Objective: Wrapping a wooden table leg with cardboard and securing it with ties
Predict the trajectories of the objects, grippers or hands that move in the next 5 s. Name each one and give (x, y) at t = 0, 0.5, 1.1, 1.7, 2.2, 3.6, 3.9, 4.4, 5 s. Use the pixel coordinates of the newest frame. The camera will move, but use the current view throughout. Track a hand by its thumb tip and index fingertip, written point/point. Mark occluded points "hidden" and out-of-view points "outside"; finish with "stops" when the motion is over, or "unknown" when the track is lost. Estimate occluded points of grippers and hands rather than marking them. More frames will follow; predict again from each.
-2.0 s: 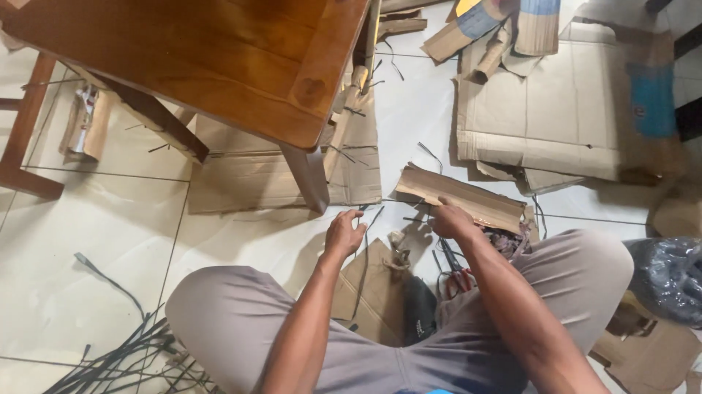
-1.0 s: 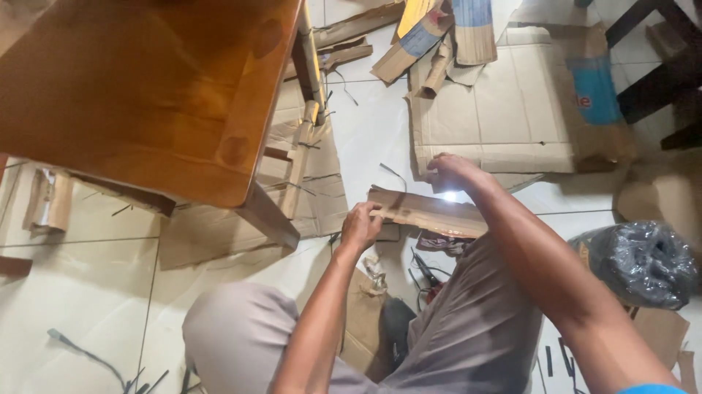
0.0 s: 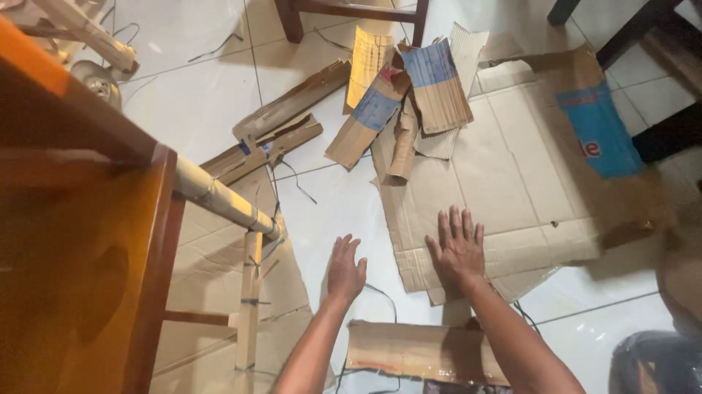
narrow cardboard strip with blue band and red logo: (369, 118) (369, 118) (377, 121) (376, 126) (376, 126) (348, 265) (333, 271) (342, 309) (249, 388)
wide curved cardboard piece with blue band: (437, 85) (437, 85) (437, 85) (424, 69) (372, 140) (378, 158) (368, 213) (359, 222) (359, 222)
pale corrugated cardboard scrap: (463, 77) (463, 77) (463, 77) (463, 77) (391, 122) (405, 150) (397, 203) (383, 220) (383, 220)
rolled brown cardboard tube: (403, 146) (403, 146) (403, 146) (393, 147) hidden (381, 246) hidden hidden hidden
left hand: (364, 262)/(358, 242) (375, 181)/(370, 157) (404, 176)/(398, 167) (432, 134)/(419, 106) (390, 206)/(379, 181) (343, 330)/(334, 316) (331, 339)/(331, 326) (328, 373)/(315, 326) outside
right hand: (428, 237)/(442, 213) (435, 226)/(450, 198) (431, 223)/(445, 195) (431, 218)/(444, 190) (430, 220)/(444, 192) (405, 204)/(415, 199) (394, 272)/(401, 271) (380, 290)/(348, 261) outside

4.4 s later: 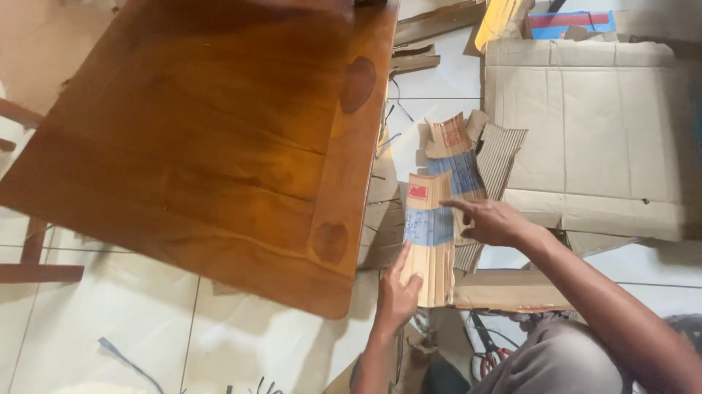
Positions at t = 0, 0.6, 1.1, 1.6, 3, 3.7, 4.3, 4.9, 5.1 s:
narrow cardboard strip with blue band and red logo: (429, 239) (344, 275) (325, 266) (326, 267) (324, 300) stops
left hand: (415, 282)/(409, 241) (359, 329)/(323, 309) (334, 302)/(295, 293) (351, 292)/(323, 268) (341, 309)/(298, 289) (332, 322)/(274, 303) outside outside outside
right hand: (465, 234)/(441, 199) (350, 312)/(368, 307) (336, 295)/(348, 264) (339, 294)/(350, 282) (347, 316)/(350, 279) (356, 344)/(374, 315) outside outside outside

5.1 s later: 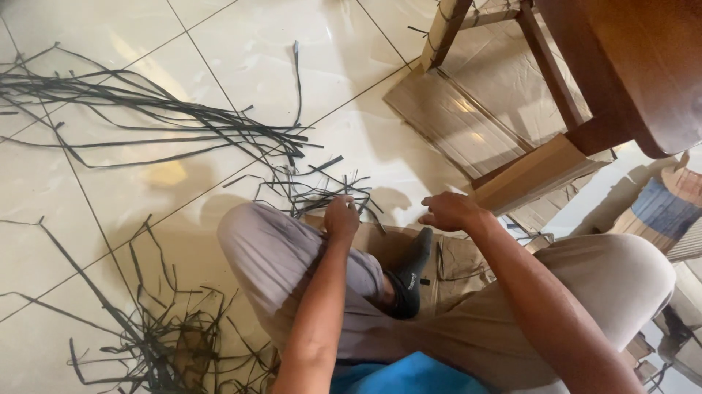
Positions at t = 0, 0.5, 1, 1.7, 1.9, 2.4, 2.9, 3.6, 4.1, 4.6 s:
narrow cardboard strip with blue band and red logo: (534, 177) (534, 177) (534, 177) (531, 156) (543, 144) (558, 127) (556, 128) (557, 131) (565, 127) (580, 120)
short black tie: (353, 201) (355, 190) (424, 152) (564, 166) (569, 151) (581, 137) (599, 126) (567, 86) (558, 94) (555, 123)
left hand: (350, 205)/(353, 200) (359, 205)/(362, 198) (424, 157)/(423, 149) (540, 163)/(521, 122) (555, 153)/(537, 115) (578, 143)/(574, 91) (575, 146)/(570, 111) (557, 118)/(570, 96) (563, 96)/(559, 103) (552, 120)/(546, 126)
right hand: (426, 218)/(426, 208) (429, 220)/(429, 210) (442, 168)/(431, 161) (573, 173)/(572, 160) (559, 156)/(564, 149) (580, 144)/(578, 136) (598, 133)/(594, 124) (570, 126)/(587, 116) (569, 127)/(585, 119) (571, 122)/(588, 125)

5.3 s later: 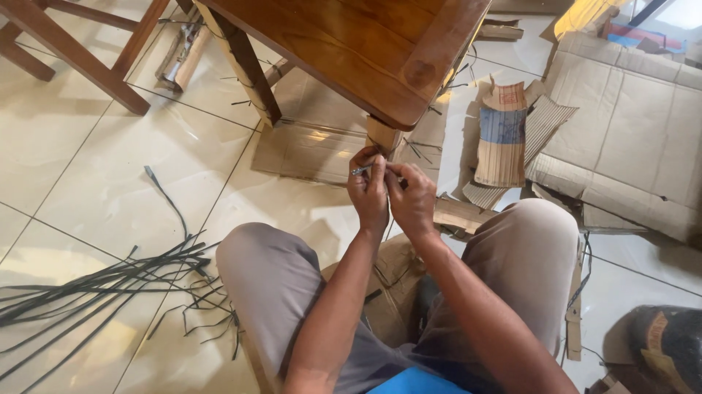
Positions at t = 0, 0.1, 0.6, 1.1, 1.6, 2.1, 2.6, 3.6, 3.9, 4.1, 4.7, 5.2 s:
short black tie: (377, 164) (379, 164) (380, 164) (377, 157) (381, 158) (387, 157) (375, 150) (382, 154) (385, 158) (386, 158) (383, 149) (380, 148)
left hand: (383, 157)/(379, 154) (388, 158)/(385, 160) (384, 163)/(384, 171) (379, 169)/(385, 165) (381, 163)/(385, 162) (391, 157)/(393, 161) (371, 149)/(370, 148) (382, 157)/(381, 162) (383, 157)/(382, 162) (386, 158)/(383, 162) (384, 153)/(382, 160) (380, 153)/(381, 160)
right hand: (386, 171)/(385, 168) (384, 174)/(382, 172) (381, 194)/(381, 195) (379, 155)/(382, 156) (387, 156)/(389, 157) (394, 171)/(398, 171) (378, 167)/(380, 171) (395, 175)/(392, 172) (406, 187)/(402, 185) (411, 190)/(410, 187) (390, 159)/(387, 152) (387, 159)/(383, 155)

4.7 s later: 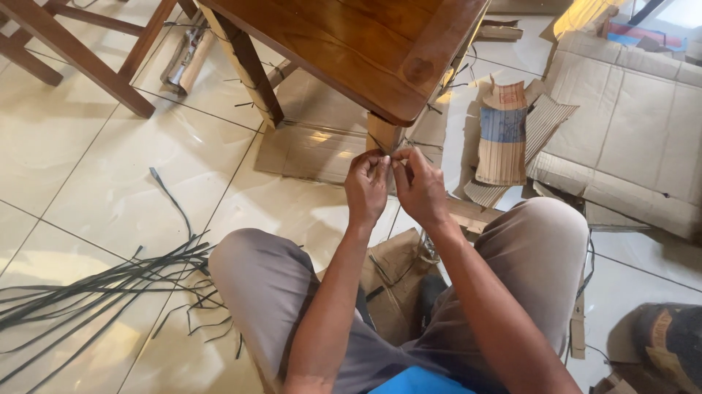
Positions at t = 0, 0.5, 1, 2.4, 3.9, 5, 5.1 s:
left hand: (389, 158)/(387, 165) (385, 158)/(386, 165) (371, 152)/(379, 152) (369, 168)/(370, 172) (375, 168)/(383, 175) (383, 152)/(390, 149) (387, 153)/(393, 149)
right hand: (395, 164)/(392, 157) (392, 164)/(388, 160) (393, 156)/(393, 163) (409, 141)/(411, 138) (410, 142)/(409, 147) (392, 153)/(394, 153) (396, 153)/(397, 152)

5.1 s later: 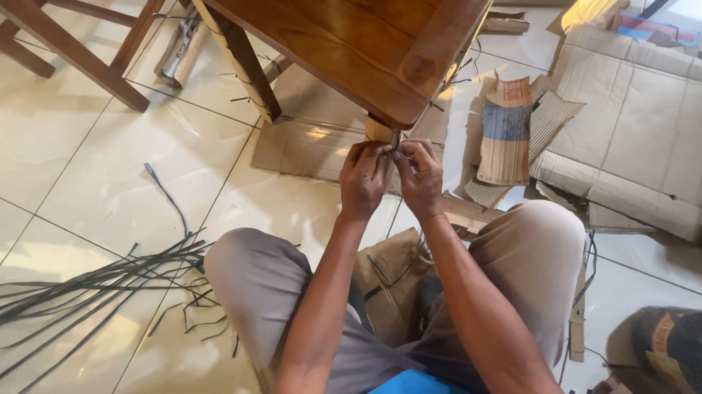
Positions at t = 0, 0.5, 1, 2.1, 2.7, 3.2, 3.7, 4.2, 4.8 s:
left hand: (386, 152)/(393, 147) (388, 153)/(390, 151) (388, 152)/(389, 150) (386, 152)/(388, 149) (382, 152)/(380, 150) (384, 152)/(383, 149) (381, 150)/(380, 149) (377, 152)/(377, 151) (375, 151)/(374, 151)
right hand: (396, 151)/(397, 150) (396, 155)/(399, 153) (397, 154)/(399, 149) (393, 154)/(393, 150) (391, 161)/(390, 155) (392, 159)/(389, 154) (393, 155)/(395, 150) (401, 151)/(408, 148) (408, 151)/(415, 148)

